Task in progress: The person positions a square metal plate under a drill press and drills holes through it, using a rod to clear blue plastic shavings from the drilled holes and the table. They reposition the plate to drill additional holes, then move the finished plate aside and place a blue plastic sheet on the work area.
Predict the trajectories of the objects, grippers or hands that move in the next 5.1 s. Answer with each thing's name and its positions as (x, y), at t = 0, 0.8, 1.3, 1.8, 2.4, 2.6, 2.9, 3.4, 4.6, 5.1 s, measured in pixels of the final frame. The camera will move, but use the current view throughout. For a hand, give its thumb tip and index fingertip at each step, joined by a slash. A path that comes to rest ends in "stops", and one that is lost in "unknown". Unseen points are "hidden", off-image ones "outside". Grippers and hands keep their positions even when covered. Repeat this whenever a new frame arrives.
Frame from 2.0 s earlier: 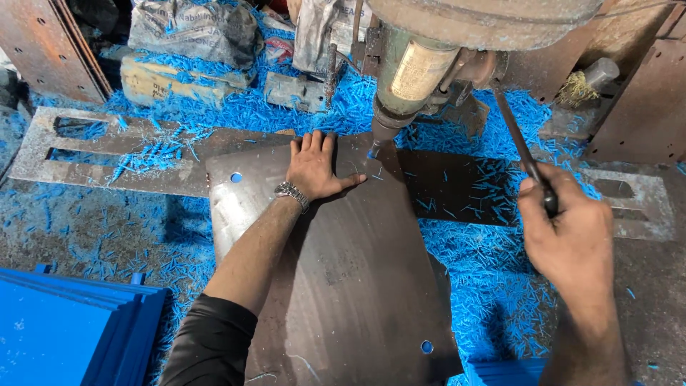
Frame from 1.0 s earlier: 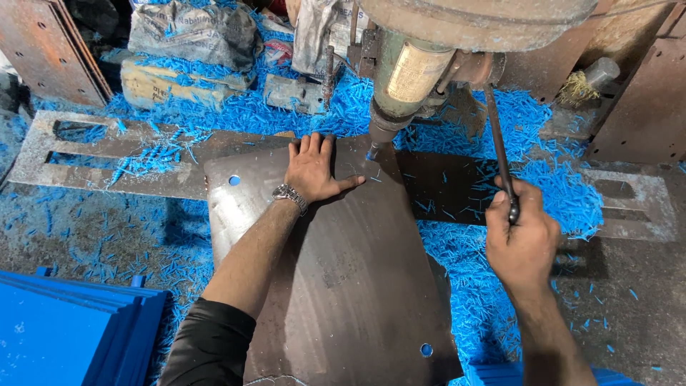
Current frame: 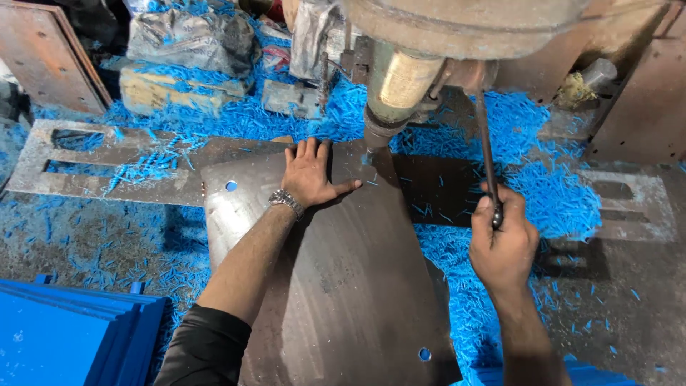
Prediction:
drill press feed lever with black knob: (488, 157) (478, 152) (486, 136) (479, 137) (473, 130) (475, 132) (474, 132) (467, 131) (462, 128) (461, 134)
right hand: (488, 201)/(486, 189) (477, 200)/(477, 188) (475, 152)/(475, 173) (476, 151)/(463, 175) (468, 147)/(457, 170) (466, 147)/(456, 169) (465, 145)/(455, 166) (458, 144)/(448, 163) (448, 137)/(443, 162) (444, 149)/(436, 173)

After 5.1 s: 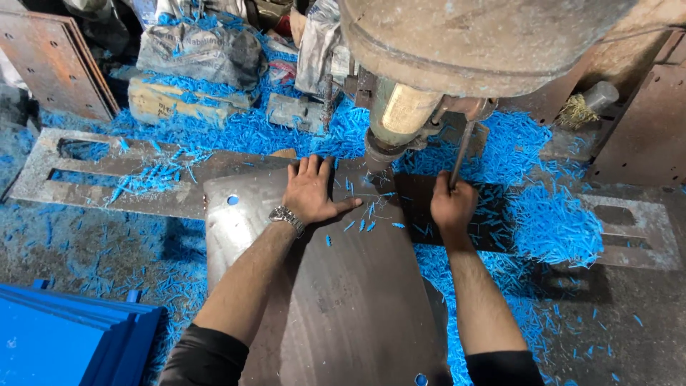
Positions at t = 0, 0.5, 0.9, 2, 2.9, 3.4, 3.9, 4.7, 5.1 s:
drill press feed lever with black knob: (461, 155) (460, 153) (458, 149) (456, 138) (456, 128) (456, 122) (449, 127) (453, 133) (451, 134)
right hand: (444, 170)/(435, 193) (441, 174)/(431, 191) (438, 164)/(435, 180) (442, 138)/(436, 158) (436, 138)/(439, 140) (442, 111)/(437, 115) (448, 116)/(451, 112) (453, 104)/(452, 98) (448, 98)/(449, 85)

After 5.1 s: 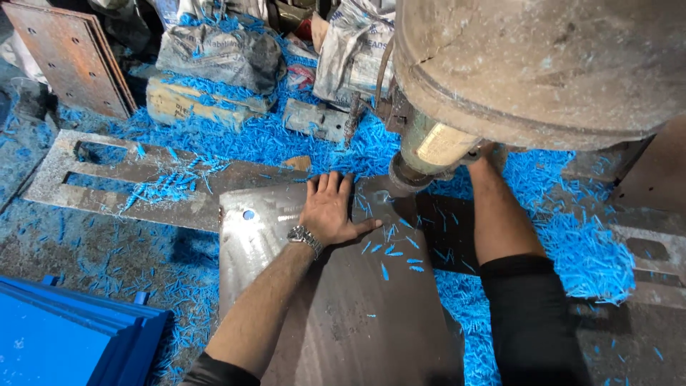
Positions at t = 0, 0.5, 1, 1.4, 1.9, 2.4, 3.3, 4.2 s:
square brown metal plate with corner holes: (336, 301) (334, 302) (336, 299) (334, 304) (333, 317) (328, 322) (234, 341) (241, 326)
drill press feed lever with black knob: (474, 152) (474, 153) (482, 167) (489, 179) (512, 186) (515, 193) stops
left hand: (380, 225)/(350, 174) (380, 226)/(349, 175) (380, 228)/(350, 177) (379, 225)/(349, 176) (378, 232)/(346, 177) outside outside/(65, 374) (109, 373)/(98, 368)
right hand: (474, 117)/(476, 103) (466, 132)/(471, 117) (452, 128)/(459, 115) (458, 199)/(458, 213) outside/(649, 120) (454, 372)/(454, 367) outside (465, 358)/(477, 352)

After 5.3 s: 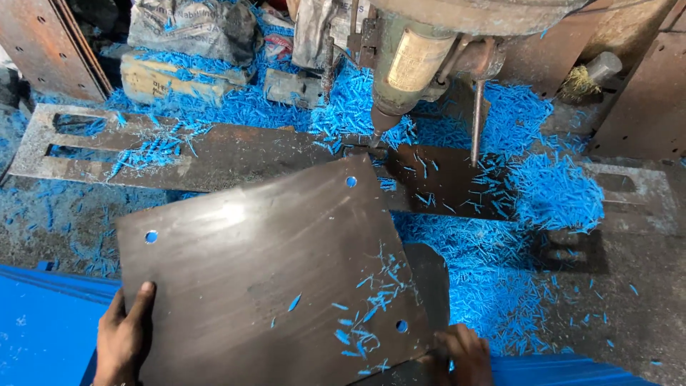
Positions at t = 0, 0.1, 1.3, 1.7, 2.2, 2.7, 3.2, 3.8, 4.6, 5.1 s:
square brown metal plate with corner holes: (268, 284) (276, 278) (292, 261) (320, 239) (320, 239) (305, 258) stops
left hand: (148, 288)/(145, 291) (155, 283)/(148, 282) (177, 257)/(168, 264) (187, 253)/(170, 258) (193, 255)/(172, 254) (266, 222)/(241, 197) (366, 178)/(328, 138) (368, 179)/(332, 142) (373, 181)/(332, 140) (373, 182)/(332, 141)
right hand: (425, 360)/(437, 335) (427, 352)/(442, 331) (450, 311)/(459, 292) (471, 297)/(477, 277) (470, 300)/(475, 278) (458, 311)/(467, 290) (456, 311)/(465, 292) (455, 313)/(466, 298) (519, 224)/(558, 190) outside

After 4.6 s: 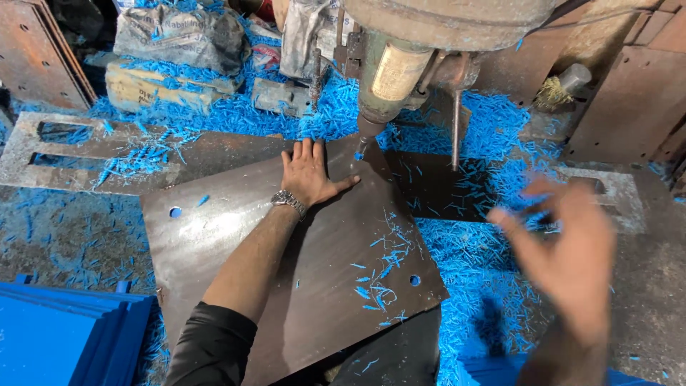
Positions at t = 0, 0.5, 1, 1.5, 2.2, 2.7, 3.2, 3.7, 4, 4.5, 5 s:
drill press feed lever with black knob: (457, 116) (455, 107) (506, 129) (483, 143) (477, 142) (473, 144) (474, 142) (472, 137) (480, 119) (470, 122) (469, 125)
right hand: (493, 213)/(528, 181) outside (517, 162)/(523, 150) (489, 186)/(490, 182) (476, 184)/(481, 186) (473, 183)/(473, 186) (470, 183)/(471, 185) (468, 187)/(475, 188) (472, 143)/(479, 151) (464, 144)/(461, 139) (463, 148)/(458, 140)

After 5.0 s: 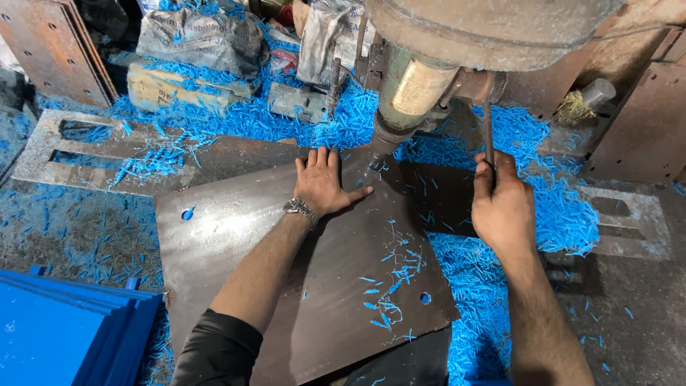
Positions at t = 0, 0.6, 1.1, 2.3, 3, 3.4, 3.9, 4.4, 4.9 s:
drill press feed lever with black knob: (489, 144) (486, 144) (477, 142) (470, 139) (466, 141) (464, 135) stops
right hand: (484, 168)/(478, 160) (478, 168)/(472, 161) (469, 164)/(465, 157) (455, 156)/(457, 158) (443, 154)/(448, 173) (444, 152)/(449, 171) (443, 148)/(446, 169) (439, 146)/(443, 162) (437, 157)/(435, 174)

